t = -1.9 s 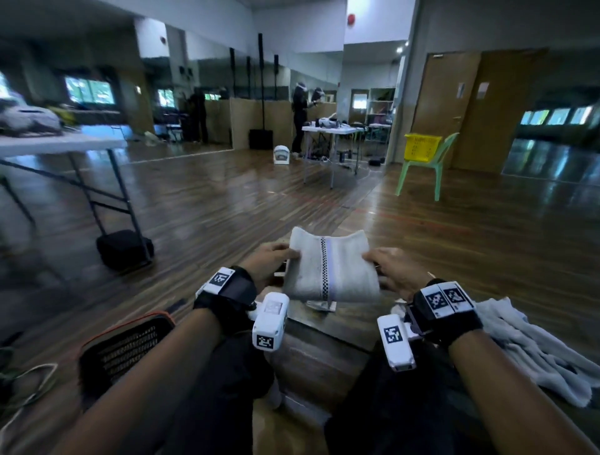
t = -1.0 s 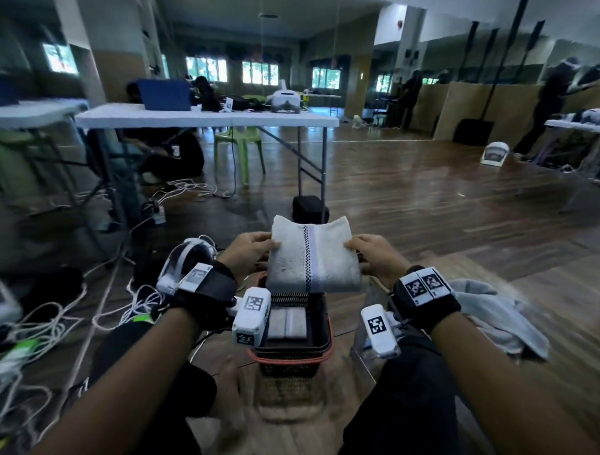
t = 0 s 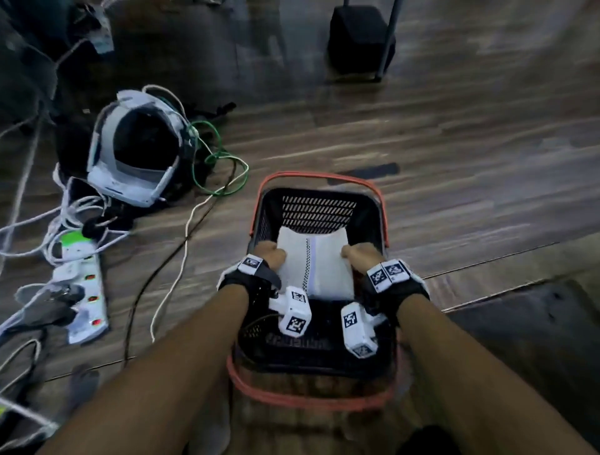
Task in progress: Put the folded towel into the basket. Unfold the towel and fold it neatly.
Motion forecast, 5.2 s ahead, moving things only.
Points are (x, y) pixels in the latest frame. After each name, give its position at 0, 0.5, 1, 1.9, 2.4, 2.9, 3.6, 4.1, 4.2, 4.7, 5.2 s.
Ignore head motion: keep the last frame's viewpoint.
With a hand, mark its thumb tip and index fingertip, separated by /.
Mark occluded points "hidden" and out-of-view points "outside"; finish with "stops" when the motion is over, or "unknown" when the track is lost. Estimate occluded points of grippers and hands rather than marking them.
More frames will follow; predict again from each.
white towel with checkered stripe: (314, 263) (313, 250) (314, 253) (310, 254) (315, 256) (315, 256) (315, 256) (315, 256) (315, 256) (315, 256) hidden
left hand: (281, 255)/(285, 259) (288, 247)/(290, 242) (286, 248)/(281, 242) (304, 251)/(297, 231) (302, 266)/(292, 266) (366, 203)/(332, 210) unknown
right hand: (343, 251)/(344, 261) (334, 244)/(337, 251) (338, 251)/(338, 254) (319, 253)/(331, 235) (324, 275)/(332, 279) (475, 247)/(477, 261) unknown

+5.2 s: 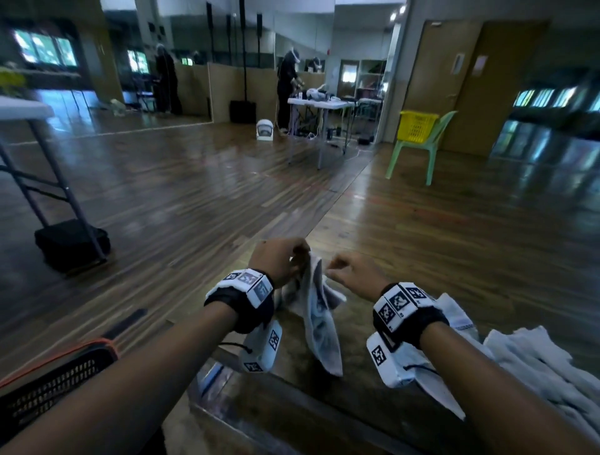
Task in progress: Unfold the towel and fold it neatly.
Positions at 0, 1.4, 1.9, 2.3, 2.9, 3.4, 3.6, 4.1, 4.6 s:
white towel with checkered stripe: (316, 305) (354, 309) (353, 294) (350, 296) (346, 317) (361, 331) (368, 329) (350, 319) (346, 304)
left hand: (300, 261)/(306, 254) (366, 218)/(359, 225) (359, 190)/(363, 194) (339, 219)/(335, 202) (377, 231)/(377, 235) (405, 279)/(389, 265) (396, 264)/(389, 259) (366, 239)/(364, 239) (340, 186)/(327, 203)
right hand: (325, 273)/(329, 275) (376, 205)/(373, 205) (389, 249)/(395, 243) (416, 243)/(421, 243) (422, 271)/(423, 273) (404, 249)/(401, 252) (405, 244)/(400, 244) (396, 265)/(392, 262) (392, 284)/(395, 283)

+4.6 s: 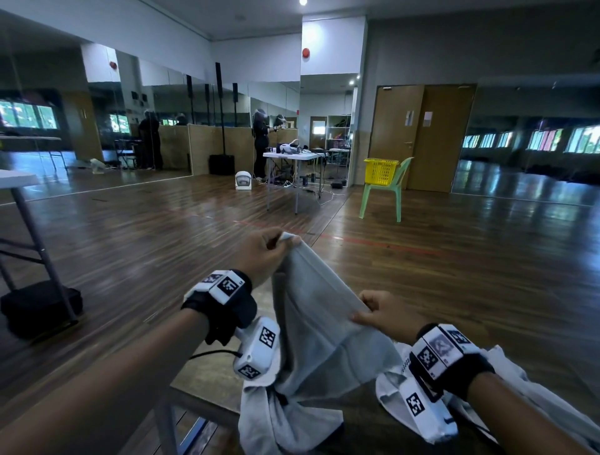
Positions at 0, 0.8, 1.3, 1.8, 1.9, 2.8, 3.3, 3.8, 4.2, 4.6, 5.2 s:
white towel with checkered stripe: (319, 342) (313, 238) (359, 152) (330, 244) (328, 248) (319, 387) (311, 362) (308, 360) (310, 365) stops
left hand: (297, 238)/(287, 252) (177, 53)/(177, 53) outside (234, 120)/(234, 119) (234, 130)/(235, 130) (247, 394)/(249, 392) (252, 359)/(248, 360) (244, 368)/(244, 369) (245, 396)/(247, 396) (240, 392)/(242, 393) (239, 398)/(243, 391)
right hand: (349, 317)/(351, 316) (460, 82)/(460, 83) outside (427, 132)/(435, 130) (419, 138)/(427, 138) (381, 411)/(383, 409) (364, 367)/(371, 374) (378, 371)/(376, 372) (378, 396)/(374, 398) (375, 397)/(371, 400) (370, 403)/(371, 400)

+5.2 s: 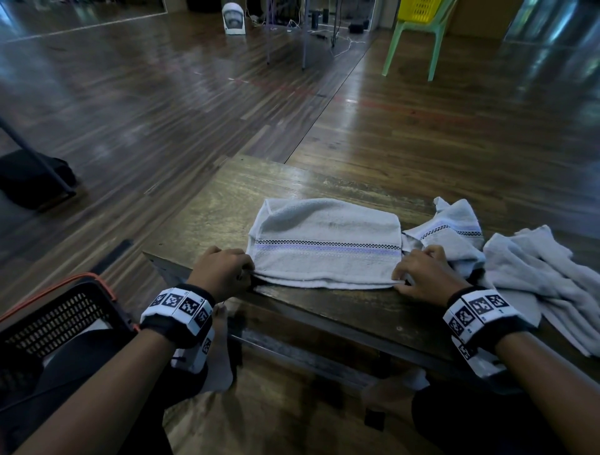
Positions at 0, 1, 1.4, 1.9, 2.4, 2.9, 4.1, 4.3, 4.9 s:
white towel with checkered stripe: (325, 244) (325, 239) (325, 237) (324, 232) (321, 228) (342, 223) (317, 256) stops
left hand: (248, 275)/(252, 268) (249, 272)/(250, 265) (250, 269)/(247, 265) (251, 258)/(251, 254) (243, 239)/(241, 237) (215, 161)/(217, 154) (235, 289)/(238, 281) (236, 277)/(239, 271) (237, 279)/(239, 273)
right hand: (393, 281)/(393, 278) (401, 275)/(398, 273) (405, 274)/(406, 270) (408, 262)/(402, 256) (408, 241)/(408, 238) (491, 167)/(502, 155) (395, 285)/(389, 279) (397, 281)/(391, 277) (395, 286)/(391, 283)

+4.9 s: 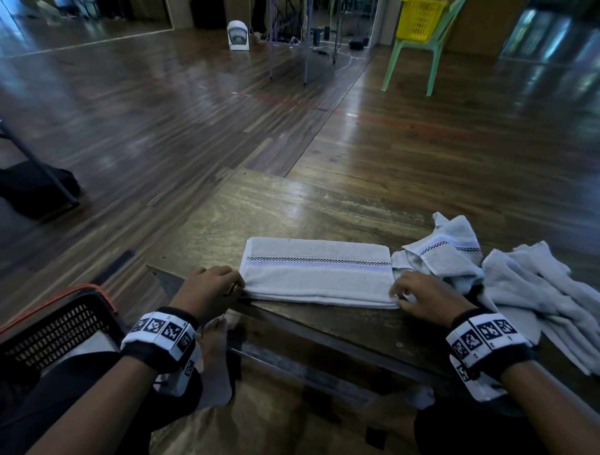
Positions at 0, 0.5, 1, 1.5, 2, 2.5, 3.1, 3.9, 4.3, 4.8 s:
white towel with checkered stripe: (317, 272) (317, 272) (317, 271) (315, 270) (319, 272) (317, 272) (323, 295) stops
left hand: (239, 293)/(241, 287) (239, 291)/(244, 287) (285, 299)/(285, 300) (289, 308)/(296, 300) (262, 303)/(261, 297) (228, 312)/(240, 298) (230, 272)/(226, 275) (255, 244)/(251, 237) (316, 293)/(314, 267) (288, 291)/(282, 279)
right hand: (395, 302)/(391, 298) (397, 301)/(388, 297) (363, 310)/(359, 303) (363, 307)/(359, 304) (385, 303)/(383, 299) (394, 301)/(383, 296) (424, 282)/(420, 286) (384, 264)/(382, 264) (341, 306)/(336, 279) (363, 300)/(363, 269)

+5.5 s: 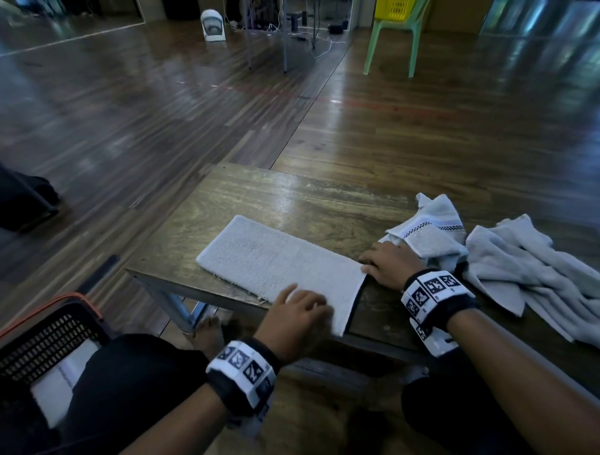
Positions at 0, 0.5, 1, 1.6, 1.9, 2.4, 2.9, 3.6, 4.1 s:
white towel with checkered stripe: (283, 268) (284, 264) (322, 262) (312, 269) (303, 272) (312, 283) (336, 312) (337, 309) (338, 304)
left hand: (326, 334)/(330, 316) (339, 327)/(338, 320) (354, 291)/(354, 287) (274, 260)/(270, 265) (261, 264)/(256, 270) (267, 267)/(262, 268) (291, 279)/(286, 278) (291, 275)/(286, 274) (291, 270)/(286, 269)
right hand: (361, 264)/(358, 260) (362, 272)/(372, 270) (395, 230)/(393, 228) (320, 224)/(319, 217) (301, 226)/(302, 223) (314, 238)/(310, 239) (349, 271)/(346, 265) (351, 264)/(349, 263) (349, 255)/(348, 257)

